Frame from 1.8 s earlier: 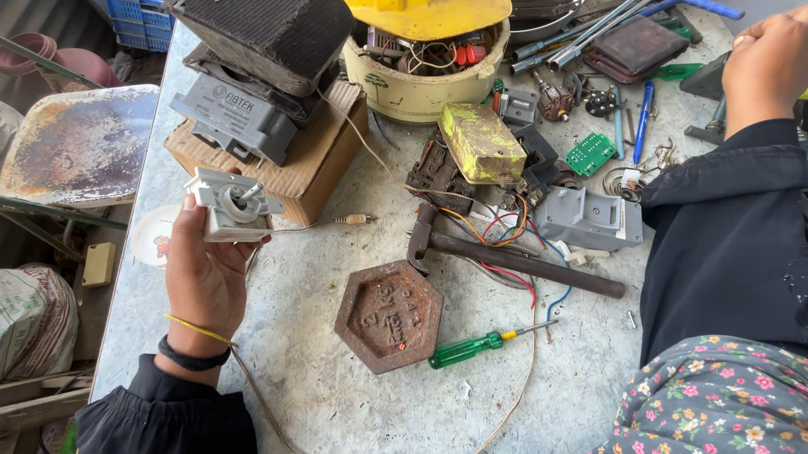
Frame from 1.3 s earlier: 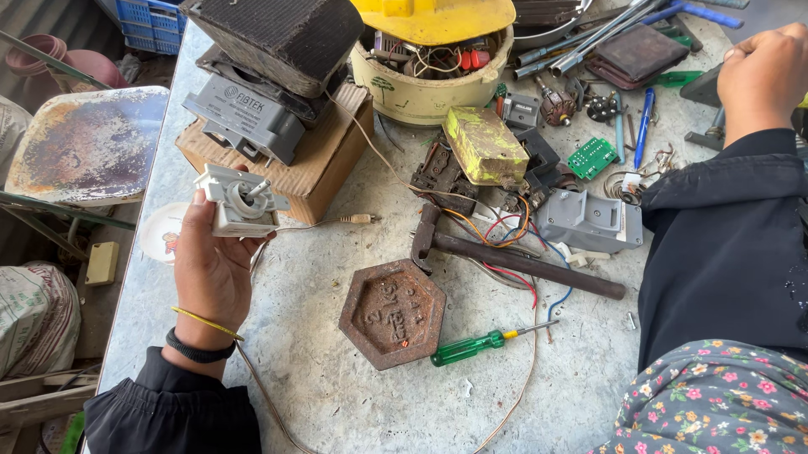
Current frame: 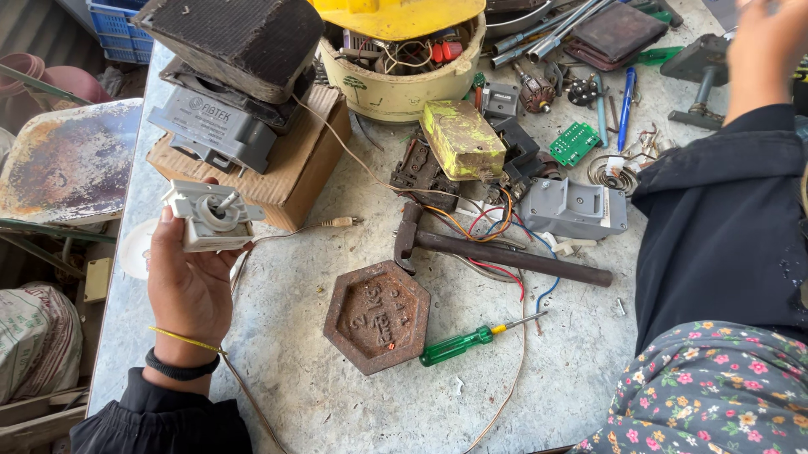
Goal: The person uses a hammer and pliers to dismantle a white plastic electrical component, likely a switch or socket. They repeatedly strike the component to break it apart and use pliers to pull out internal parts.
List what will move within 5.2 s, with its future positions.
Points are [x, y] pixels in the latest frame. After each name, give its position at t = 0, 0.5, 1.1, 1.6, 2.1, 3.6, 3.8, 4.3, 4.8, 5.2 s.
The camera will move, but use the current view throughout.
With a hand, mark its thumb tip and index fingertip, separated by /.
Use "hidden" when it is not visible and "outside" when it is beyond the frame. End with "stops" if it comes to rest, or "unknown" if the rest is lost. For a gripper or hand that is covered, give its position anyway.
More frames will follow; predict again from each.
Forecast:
white plastic timer switch housing: [212, 217] [216, 217] [216, 218] [217, 219] [271, 247] [338, 308] [343, 320] [338, 300] [342, 304] [341, 314]
left hand: [167, 215]/[205, 184] [171, 215]/[208, 184] [171, 216]/[209, 183] [177, 218]/[214, 188] [238, 250]/[269, 201] [317, 322]/[345, 280] [318, 328]/[349, 283] [349, 346]/[343, 259] [352, 349]/[348, 261] [340, 355]/[352, 272]
right hand: [748, 3]/[749, 13] [715, 32]/[720, 34] [752, 25]/[745, 31] [731, 24]/[723, 19] [514, 194]/[501, 170] [372, 335]/[377, 328] [371, 342]/[371, 341] [381, 322]/[384, 311] [381, 328]/[381, 319] [385, 334]/[384, 321]

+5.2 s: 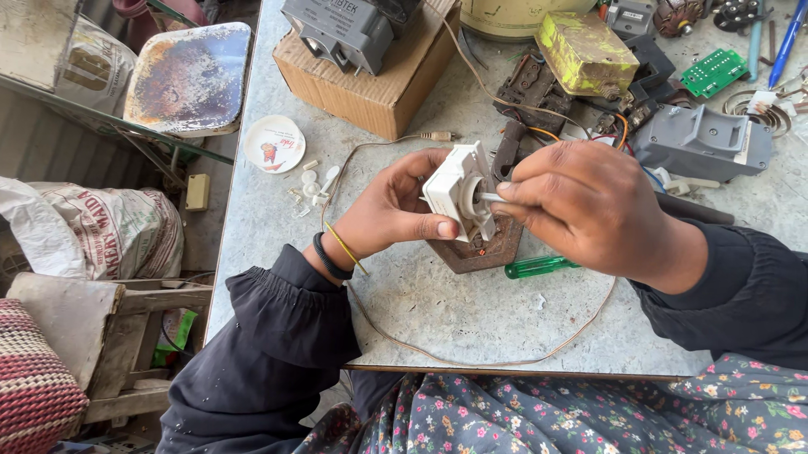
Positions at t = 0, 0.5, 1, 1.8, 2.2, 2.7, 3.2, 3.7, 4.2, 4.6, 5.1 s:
white plastic timer switch housing: [460, 192] [466, 180] [461, 178] [457, 160] [453, 164] [469, 170] [471, 182] [476, 188] [398, 134] [402, 132] [396, 143]
metal long-nose pliers: [563, 181] [563, 181] [563, 181] [563, 181] [563, 181] [563, 181] [563, 181] [563, 181] [563, 181] [584, 187] [569, 177]
left hand: [453, 232]/[466, 159] [469, 239]/[463, 136] [446, 184]/[463, 142] [456, 208]/[450, 134] [457, 216]/[448, 136] [471, 227]/[455, 134] [476, 241]/[465, 139] [479, 236]/[470, 142] [409, 158]/[385, 100] [402, 139]/[385, 94] [376, 128]/[397, 104]
right hand: [505, 213]/[512, 194] [498, 192]/[521, 176] [495, 199]/[514, 183] [499, 188]/[515, 176] [501, 194]/[508, 179] [503, 190]/[488, 175] [511, 192]/[500, 176] [517, 198]/[498, 176] [619, 211]/[627, 201] [588, 219]/[601, 210] [575, 205]/[587, 191]

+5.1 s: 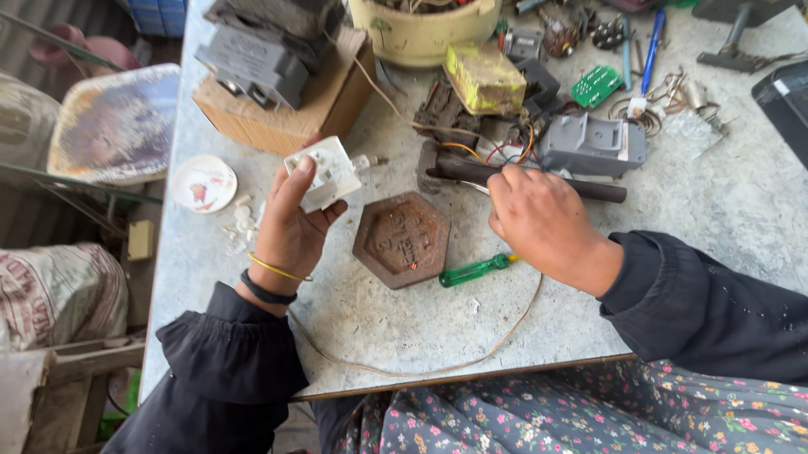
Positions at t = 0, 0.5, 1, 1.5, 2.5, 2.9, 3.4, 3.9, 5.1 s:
white plastic timer switch housing: [323, 174] [333, 175] [325, 182] [409, 186] [436, 214] [428, 211] [423, 204] [433, 211] [431, 214]
metal long-nose pliers: [477, 187] [470, 184] [531, 118] [498, 191] [497, 206] [490, 211] [489, 200] [490, 206] [495, 211]
left hand: [300, 163]/[322, 138] [290, 160]/[331, 148] [281, 157]/[324, 155] [364, 158]/[416, 151] [399, 176]/[452, 178] [392, 174]/[446, 174] [384, 172]/[436, 168] [403, 180]/[441, 175] [469, 235]/[442, 195]
right hand: [498, 211]/[505, 197] [498, 189]/[499, 174] [556, 154]/[550, 165] [515, 235]/[515, 216] [522, 226]/[508, 216] [505, 250]/[504, 219] [500, 259]/[525, 223] [493, 252]/[516, 220] [519, 241]/[514, 196]

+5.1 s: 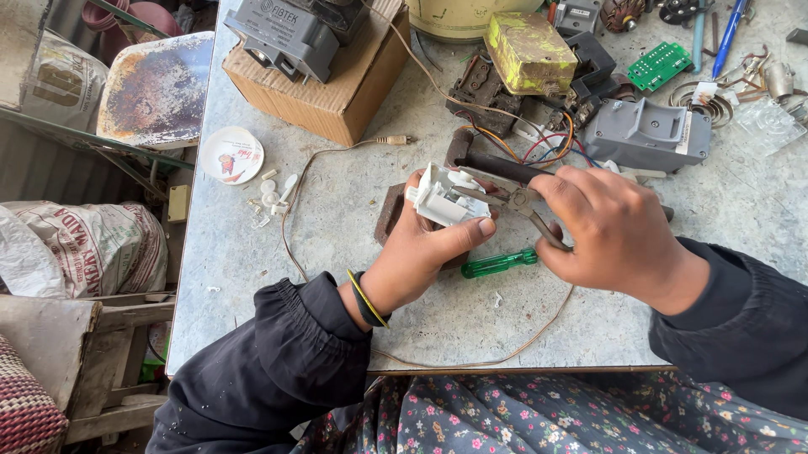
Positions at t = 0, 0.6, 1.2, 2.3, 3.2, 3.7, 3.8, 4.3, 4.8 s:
white plastic timer switch housing: [447, 201] [453, 196] [452, 198] [456, 215] [442, 206] [446, 216] [445, 220] [473, 240] [478, 251]
metal long-nose pliers: [520, 201] [521, 205] [521, 224] [533, 205] [519, 219] [513, 245] [509, 262] [516, 272] [524, 268]
left hand: [486, 227]/[462, 180] [488, 226]/[466, 162] [488, 238]/[459, 161] [498, 248]/[455, 179] [480, 234]/[444, 169] [408, 203]/[465, 177] [401, 205]/[467, 188] [461, 286]/[488, 209] [486, 325]/[492, 221]
right hand: [545, 235]/[542, 186] [555, 240]/[535, 207] [535, 250]/[549, 211] [543, 231]/[551, 190] [568, 252]/[523, 211] [530, 303]/[530, 237] [529, 310]/[529, 247] [518, 356]/[519, 252] [512, 320]/[530, 244]

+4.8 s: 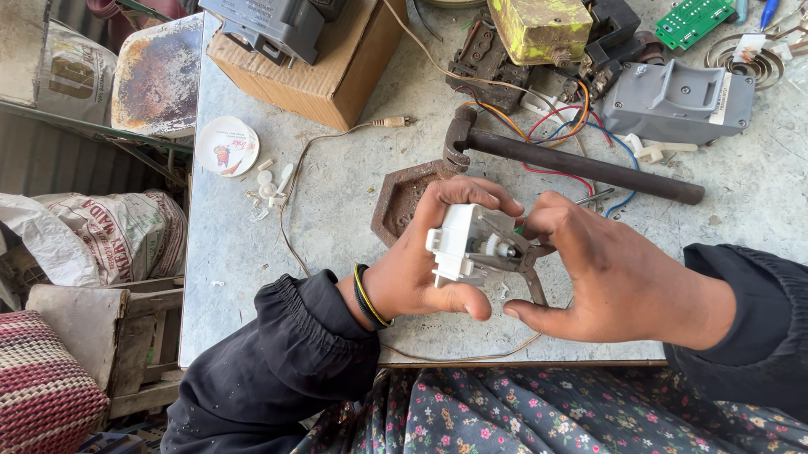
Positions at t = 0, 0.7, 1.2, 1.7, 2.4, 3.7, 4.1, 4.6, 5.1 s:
white plastic timer switch housing: [470, 245] [473, 249] [471, 236] [450, 215] [430, 185] [457, 214] [460, 221] stops
metal long-nose pliers: [526, 257] [525, 266] [521, 261] [559, 194] [536, 207] [524, 246] [522, 262] [528, 251] [535, 257]
left hand: [480, 327]/[485, 208] [446, 279]/[499, 207] [446, 238]/[493, 213] [389, 179]/[470, 167] [364, 147]/[443, 140] [486, 238]/[481, 174] [493, 251]/[487, 185] [497, 254]/[485, 182] [500, 261]/[491, 185]
right hand: [515, 313]/[531, 231] [530, 283]/[538, 241] [528, 265]/[542, 232] [573, 222]/[579, 186] [557, 231]/[521, 210] [545, 262]/[503, 251] [535, 286]/[498, 286] [530, 278]/[520, 289] [527, 286]/[538, 309]

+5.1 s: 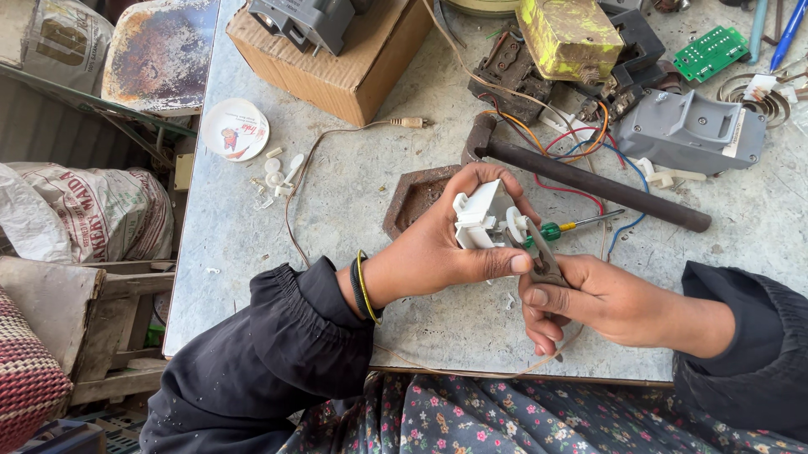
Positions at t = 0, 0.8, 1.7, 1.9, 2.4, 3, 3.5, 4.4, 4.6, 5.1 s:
white plastic timer switch housing: [487, 219] [467, 203] [471, 180] [489, 218] [497, 224] [499, 224] [520, 210] [538, 190] [542, 190] [555, 197]
metal long-nose pliers: [545, 267] [661, 184] [643, 176] stops
left hand: [520, 266]/[517, 191] [489, 248]/[495, 168] [458, 165]/[472, 138] [491, 212]/[500, 167] [496, 220]/[506, 182] [480, 208]/[508, 187] [475, 222]/[507, 170] [483, 203]/[476, 188] [485, 212]/[479, 186] [496, 231]/[494, 185]
right hand: [536, 295]/[542, 319] [642, 202]/[611, 234] [599, 180]/[609, 154] [553, 227]/[552, 200] [537, 228]/[537, 213] [539, 230]/[541, 207] [581, 205]/[555, 187] [586, 203]/[571, 180] [586, 208]/[575, 172] [601, 202]/[585, 176]

